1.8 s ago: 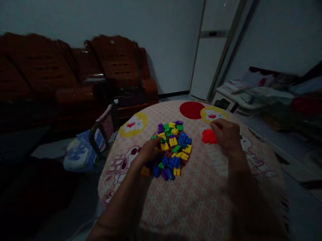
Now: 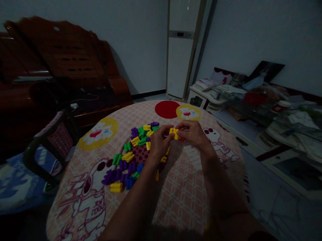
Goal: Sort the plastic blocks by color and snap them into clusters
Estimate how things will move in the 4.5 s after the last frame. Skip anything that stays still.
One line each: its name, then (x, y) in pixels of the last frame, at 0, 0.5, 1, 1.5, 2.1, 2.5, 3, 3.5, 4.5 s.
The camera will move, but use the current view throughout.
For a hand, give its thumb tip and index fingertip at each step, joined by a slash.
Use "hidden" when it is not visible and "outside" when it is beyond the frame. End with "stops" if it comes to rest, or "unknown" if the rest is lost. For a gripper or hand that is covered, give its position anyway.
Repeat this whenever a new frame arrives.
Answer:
yellow plastic block: (174, 133) (203, 124) (204, 128) (200, 129) stops
yellow plastic block: hidden hidden (150, 146) (153, 143) (170, 135) (205, 128) (206, 128) hidden hidden
yellow plastic block: hidden hidden hidden hidden hidden hidden (150, 134) (150, 133) (166, 132)
left hand: (173, 134)/(174, 127) (154, 132)/(154, 126) (149, 141)/(151, 138) (149, 144)/(152, 138) (163, 136)/(164, 128) (161, 136)/(162, 129) (130, 134)/(131, 131) (153, 139)/(156, 135) (162, 134)/(161, 132)
right hand: (178, 134)/(175, 130) (207, 125)/(205, 124) (208, 126)/(208, 123) (166, 134)/(164, 134) (173, 133)/(172, 136) (206, 127)/(205, 128) (206, 128)/(207, 128) (189, 126)/(188, 127) (169, 135)/(167, 132)

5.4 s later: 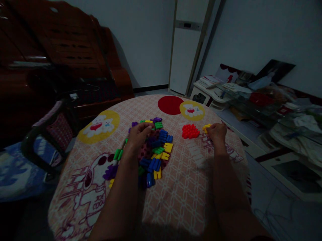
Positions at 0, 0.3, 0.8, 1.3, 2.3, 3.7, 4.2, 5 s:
yellow plastic block: (148, 122) (148, 122) (151, 123) (171, 129) hidden hidden hidden hidden
yellow plastic block: hidden (137, 139) (137, 139) (137, 139) (137, 139) (138, 139) (164, 127) (215, 134)
left hand: (153, 127)/(154, 127) (133, 124)/(135, 122) (152, 126)/(150, 122) (170, 126)/(169, 129) (172, 132)/(171, 131) (135, 138)/(134, 136) (165, 130)/(162, 127) (169, 131)/(169, 129)
right hand: (208, 129)/(208, 130) (208, 128)/(210, 129) (215, 119)/(213, 121) (173, 131)/(169, 128) unknown

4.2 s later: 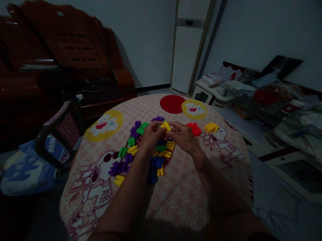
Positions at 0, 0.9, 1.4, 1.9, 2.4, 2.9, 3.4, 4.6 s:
yellow plastic block: (166, 126) (217, 132) hidden hidden hidden hidden hidden hidden
yellow plastic block: (170, 145) (170, 145) (170, 145) (170, 145) (174, 138) (183, 135) (216, 130) hidden
yellow plastic block: (168, 154) (168, 154) (168, 154) (168, 154) (168, 154) (168, 154) (168, 154) (169, 143)
left hand: (167, 128)/(164, 126) (171, 130)/(170, 128) (171, 130)/(170, 128) (166, 139)/(166, 138) (170, 142)/(173, 138) (175, 138)/(176, 132) (175, 138)/(177, 135) (168, 144)/(167, 143)
right hand: (166, 134)/(164, 127) (221, 132)/(222, 137) unknown

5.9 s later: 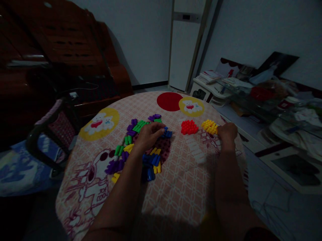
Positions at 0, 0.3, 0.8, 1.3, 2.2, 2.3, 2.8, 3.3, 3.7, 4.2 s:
yellow plastic block: (155, 151) (155, 151) (157, 151) (172, 134) (207, 130) (207, 131) hidden hidden hidden hidden
yellow plastic block: (129, 148) (129, 148) (129, 148) (129, 148) (129, 148) (129, 148) (129, 148) (133, 151) (148, 140) (167, 140)
left hand: (165, 130)/(165, 128) (159, 144)/(161, 143) (154, 131)/(154, 131) (154, 131)/(154, 131) (159, 132)/(159, 132) (159, 132)/(159, 132) (131, 140)/(129, 139) (135, 149)/(138, 143) (154, 136)/(151, 131) (171, 134)/(171, 127)
right hand: (220, 128)/(223, 128) (223, 126)/(224, 127) (162, 153)/(154, 153) (175, 138)/(176, 138) (207, 129)/(210, 128) (207, 129)/(211, 128) (196, 122)/(198, 128) (173, 134)/(176, 137) (158, 139)/(154, 134) (170, 138)/(170, 136)

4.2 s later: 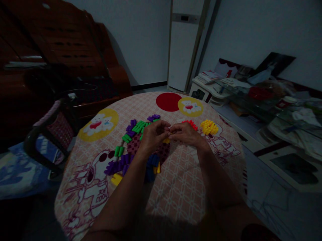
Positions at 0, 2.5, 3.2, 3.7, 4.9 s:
yellow plastic block: (157, 169) (157, 169) (161, 149) (164, 135) (182, 131)
left hand: (170, 134)/(170, 128) (151, 147)/(152, 144) (137, 127)/(137, 124) (150, 131)/(150, 130) (169, 135)/(170, 131)

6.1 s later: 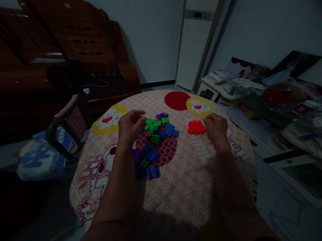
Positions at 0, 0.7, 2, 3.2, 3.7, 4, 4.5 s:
blue plastic block: (170, 131) (169, 135) (234, 141) (232, 148) stops
blue plastic block: (162, 134) (163, 134) (199, 150) (198, 141) (239, 140) (231, 144) (229, 143)
left hand: (146, 119)/(146, 114) (161, 137)/(165, 131) (197, 152)/(200, 146) (196, 139)/(192, 139) (196, 144)/(198, 142) (197, 145)/(198, 144) (189, 141)/(192, 137)
right hand: (205, 120)/(204, 121) (169, 138)/(166, 132) (233, 143)/(231, 136) (199, 145)/(196, 137) (242, 140)/(239, 139) (235, 142)/(231, 141) (234, 139)/(230, 137)

